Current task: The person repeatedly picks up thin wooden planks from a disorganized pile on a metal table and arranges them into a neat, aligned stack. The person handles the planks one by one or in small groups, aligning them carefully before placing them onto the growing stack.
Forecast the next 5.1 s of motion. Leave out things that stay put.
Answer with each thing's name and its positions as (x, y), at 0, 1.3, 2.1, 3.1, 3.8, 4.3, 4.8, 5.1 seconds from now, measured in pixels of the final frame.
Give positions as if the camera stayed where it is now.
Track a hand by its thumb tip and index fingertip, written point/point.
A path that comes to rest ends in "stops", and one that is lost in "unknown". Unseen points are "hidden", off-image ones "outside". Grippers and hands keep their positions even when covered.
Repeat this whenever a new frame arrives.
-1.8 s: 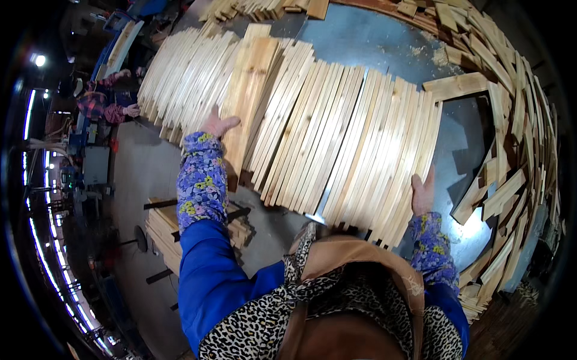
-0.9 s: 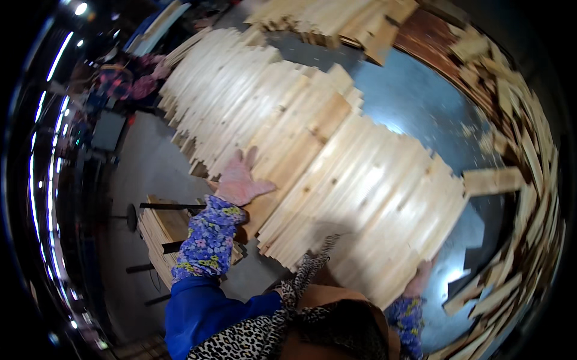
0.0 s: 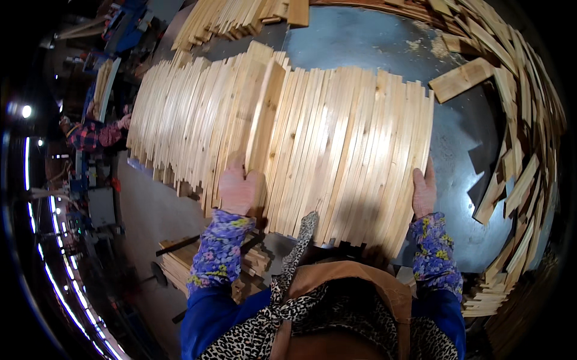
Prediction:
row of aligned wooden planks: (347, 157) (372, 151) stops
wide knotted plank: (263, 121) (477, 121) (527, 222) hidden hidden hidden hidden hidden
pale knotted plank: hidden hidden hidden (505, 110) (472, 173) (435, 120) hidden hidden
pale wooden plank: hidden hidden hidden hidden (510, 133) (510, 133) (504, 77) (515, 66)
tan wooden plank: (462, 79) (462, 79) (462, 79) (462, 79) (462, 79) (462, 79) (472, 61) (484, 56)
left hand: (257, 176)/(247, 160) (487, 221)/(486, 202) (462, 292)/(464, 286) (392, 229)/(390, 218) (406, 235)/(398, 220) (444, 208)/(441, 199) (451, 82)/(446, 58) (464, 76)/(456, 52)
right hand: (418, 168)/(422, 156) (464, 249)/(498, 219) (472, 311)/(473, 316) (512, 155)/(528, 165) (482, 214)/(478, 193) (452, 183)/(457, 161) (506, 127)/(516, 114) (508, 89)/(515, 90)

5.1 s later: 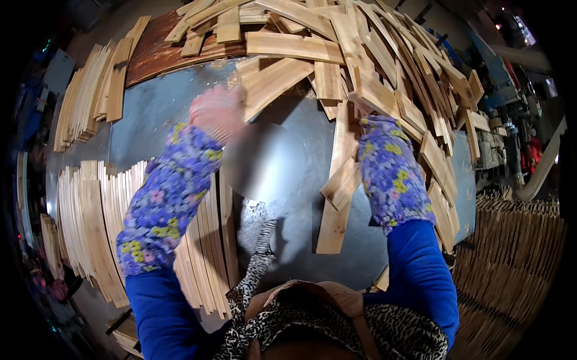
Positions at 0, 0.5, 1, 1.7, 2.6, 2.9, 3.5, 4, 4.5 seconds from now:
pale wooden plank: (352, 58) (283, 212) hidden hidden hidden hidden hidden hidden hidden
tan wooden plank: (273, 83) (259, 203) hidden hidden hidden hidden hidden hidden hidden
flat wooden plank: (338, 184) (338, 184) (338, 184) (338, 184) (338, 184) (338, 184) (315, 205) (266, 227) hidden
long wooden plank: hidden hidden hidden (382, 160) (256, 224) (248, 223) hidden hidden hidden
long knotted plank: hidden hidden hidden hidden hidden (391, 201) (415, 241) (397, 206) (425, 185)
left hand: (244, 127)/(237, 98) (273, 256)/(281, 241) (294, 282)/(275, 261) (350, 175)/(357, 159) (287, 294)/(279, 277) (281, 286)/(270, 271) (302, 249)/(302, 223) (288, 287)/(278, 272) (364, 214)/(369, 185)
right hand: (346, 92)/(363, 84) (284, 260)/(281, 243) (263, 278)/(265, 267) (340, 172)/(341, 159) (253, 259)/(249, 246) (356, 212)/(348, 208) (392, 247)/(390, 234) (268, 262)/(272, 247) (439, 194)/(450, 188)

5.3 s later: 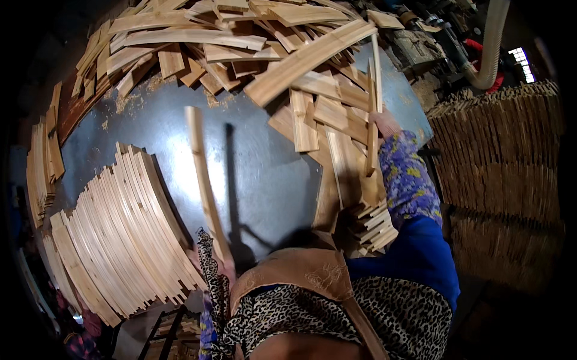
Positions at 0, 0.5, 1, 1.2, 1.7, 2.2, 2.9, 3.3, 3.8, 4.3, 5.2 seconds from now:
long knotted plank: (206, 184) (264, 190) (165, 204) (170, 198) hidden hidden hidden hidden hidden hidden hidden
pale wooden plank: (373, 103) (320, 137) (175, 195) (179, 193) hidden hidden hidden hidden hidden hidden hidden
wide wooden plank: hidden (299, 86) (299, 86) (299, 86) (313, 85) (202, 121) (201, 193) (164, 236) (95, 300) hidden hidden
short wooden plank: hidden hidden (364, 132) (364, 132) (352, 131) (303, 95) (218, 183) (213, 194) (193, 215) (196, 215) hidden
left hand: (206, 247)/(187, 233) (271, 213)/(270, 200) (194, 237)/(167, 229) (197, 240)/(170, 226) (256, 92)/(266, 70) (215, 196)/(197, 182) (216, 212)/(230, 201) (210, 266)/(177, 252) (86, 263)/(91, 249) (119, 191)/(122, 182) (268, 191)/(262, 190)
right hand: (367, 120)/(370, 117) (285, 209)/(281, 193) (212, 265)/(223, 255) (224, 231)/(219, 210) (376, 147)/(373, 124) (344, 102)/(331, 77) (207, 179)/(208, 180) (203, 199)/(212, 181) (207, 243)/(212, 228) (296, 184)/(315, 158) (352, 196)/(360, 169)

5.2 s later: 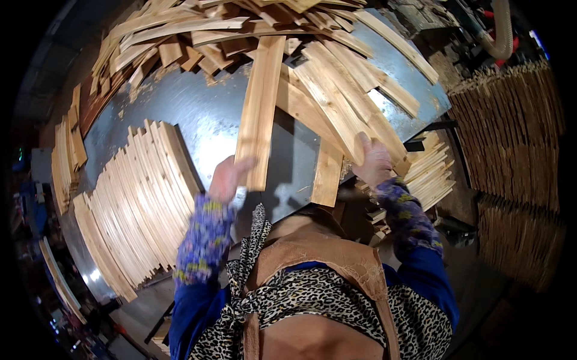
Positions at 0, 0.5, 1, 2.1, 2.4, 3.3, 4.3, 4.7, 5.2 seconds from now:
tan wooden plank: (260, 112) (232, 165) (200, 184) hidden hidden hidden hidden hidden hidden
long wooden plank: (352, 103) (322, 125) (325, 125) (267, 164) (259, 173) (211, 193) (166, 195) (145, 213) (132, 225)
brown wooden plank: (311, 112) hidden hidden (302, 151) (275, 147) (248, 191) (228, 177) stops
brown wooden plank: (328, 166) (328, 166) (328, 166) (328, 166) (328, 166) (328, 166) (248, 163) (227, 183) (192, 186)
left hand: (253, 159)/(254, 160) (225, 235)/(204, 229) (266, 205)/(251, 192) (241, 171)/(272, 169) (264, 193)/(274, 189) (234, 216)/(212, 210) (165, 246)/(184, 219) (172, 264)/(162, 250) (175, 275)/(154, 273)
right hand: (356, 165)/(361, 136) (250, 198)/(248, 169) (315, 153)/(324, 125) (294, 169)/(306, 156) (270, 167)/(272, 165) (237, 177)/(238, 181) (260, 175)/(268, 150) (253, 157)/(234, 164) (219, 171)/(219, 173)

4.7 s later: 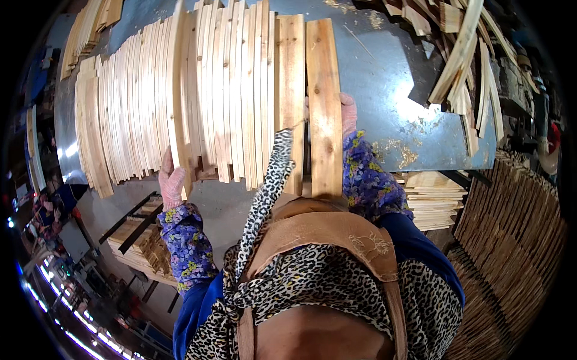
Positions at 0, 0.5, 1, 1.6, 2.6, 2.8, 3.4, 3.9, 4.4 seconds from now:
row of aligned wooden planks: (212, 94) (212, 94) (211, 83) (124, 82) (82, 108) stops
long wooden plank: (178, 94) (149, 103) (159, 92) (86, 84) hidden hidden hidden hidden hidden
brown wooden plank: (325, 108) (283, 90) (248, 45) (43, 81) hidden hidden hidden hidden hidden
left hand: (181, 167)/(172, 146) (171, 179)/(146, 169) (184, 171)/(154, 165) (102, 144)/(87, 143) outside outside outside (110, 2)/(103, 1) (99, 4)/outside
right hand: (339, 96)/(312, 91) (308, 89)/(297, 91) (311, 77)/(315, 50) (139, 69)/(153, 45) (136, 80)/(149, 60) (139, 73)/(153, 54) (136, 35)/(153, 21) outside outside

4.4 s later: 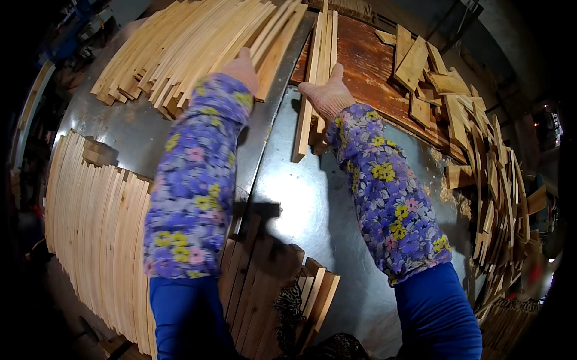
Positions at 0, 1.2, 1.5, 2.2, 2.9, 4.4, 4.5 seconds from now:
small bunch of planks: (317, 81) (279, 71) (281, 73) (283, 51) (266, 89) hidden hidden
smooth wooden plank: hidden hidden (275, 69) (236, 95) outside hidden hidden
left hand: (245, 74)/(244, 63) (243, 90)/(233, 72) (248, 116)/(241, 104) (219, 183)/(201, 161) outside/(279, 348) (256, 108)/(252, 101) (262, 111)/(257, 105)
right hand: (303, 89)/(341, 72) (257, 80)/(288, 66) (278, 89)/(285, 77) (254, 92)/(256, 88) outside (308, 325)/(305, 294) (307, 325)/(306, 294)

